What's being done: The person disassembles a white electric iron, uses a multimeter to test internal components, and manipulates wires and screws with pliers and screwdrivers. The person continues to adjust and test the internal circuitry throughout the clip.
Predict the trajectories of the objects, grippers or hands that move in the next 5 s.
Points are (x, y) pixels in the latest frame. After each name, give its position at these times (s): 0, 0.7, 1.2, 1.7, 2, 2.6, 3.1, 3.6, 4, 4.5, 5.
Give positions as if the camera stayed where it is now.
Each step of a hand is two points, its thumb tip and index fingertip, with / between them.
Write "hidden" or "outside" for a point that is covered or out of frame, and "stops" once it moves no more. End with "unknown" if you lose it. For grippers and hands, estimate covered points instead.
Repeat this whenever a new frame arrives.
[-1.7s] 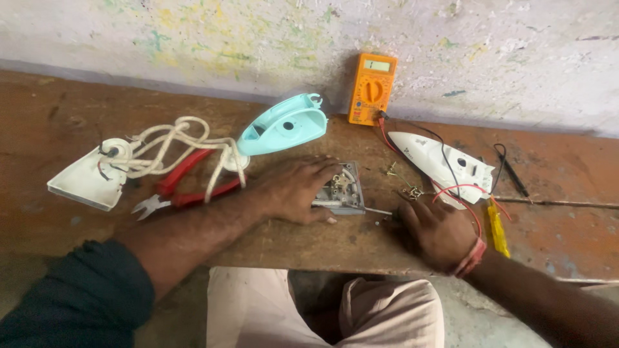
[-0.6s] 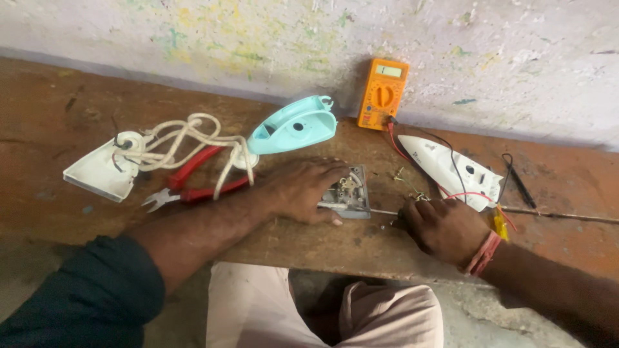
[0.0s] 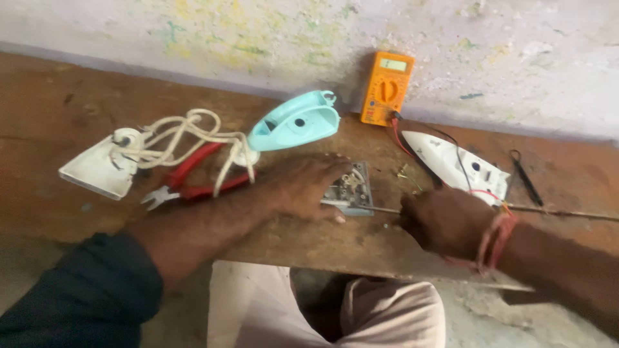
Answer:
green-handled screwdriver: (397, 212) (396, 211) (394, 210) (393, 210) (391, 207) (394, 212) (390, 203) (395, 212) (393, 207) (385, 204) (385, 212)
left hand: (337, 223)/(346, 163) (337, 221)/(346, 161) (337, 221)/(347, 160) (336, 221)/(345, 161) (335, 222)/(346, 162) (334, 218)/(346, 161) (334, 217)/(349, 163) (329, 214)/(354, 162) stops
right hand: (403, 225)/(412, 217) (408, 221)/(403, 214) (401, 215)/(405, 208) (405, 223)/(401, 207) (408, 220)/(406, 211) (403, 227)/(400, 216) (412, 215)/(399, 202) (404, 226)/(404, 214) (405, 226)/(403, 203) (399, 215)/(400, 203) (401, 226)/(400, 213)

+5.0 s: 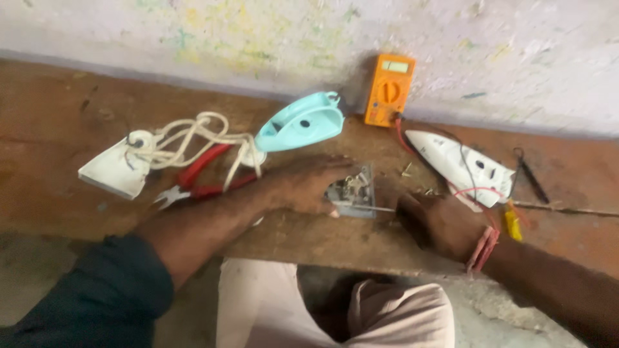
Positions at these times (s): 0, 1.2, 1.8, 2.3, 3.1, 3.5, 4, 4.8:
green-handled screwdriver: (392, 211) (390, 209) (385, 204) (387, 208) (379, 201) (388, 208) (390, 209) (381, 207)
left hand: (333, 215)/(358, 167) (321, 213)/(341, 164) (320, 210)/(341, 165) stops
right hand: (408, 224)/(408, 211) (397, 225)/(404, 215) (394, 220)/(395, 206) (401, 222)/(400, 209) (393, 212)/(398, 200) (393, 224)/(397, 212) (395, 223)/(405, 210) (388, 212)/(398, 214)

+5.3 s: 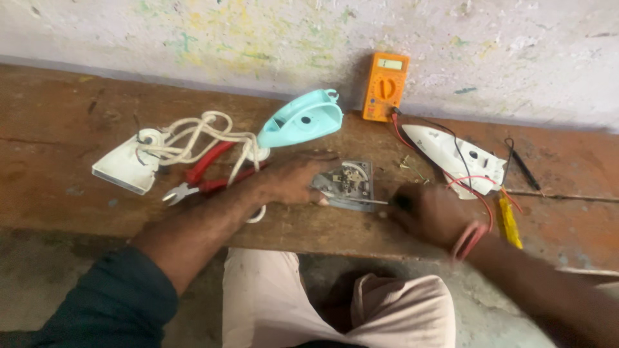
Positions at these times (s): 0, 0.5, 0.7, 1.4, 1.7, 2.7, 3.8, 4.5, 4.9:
right hand: (391, 214)/(402, 209) (396, 221)/(401, 202) (396, 225)/(397, 199) (386, 211)/(394, 212) (384, 210)/(394, 211) (397, 198)/(399, 209) (391, 223)/(400, 210) (391, 206)/(402, 204) (388, 212)/(397, 208)

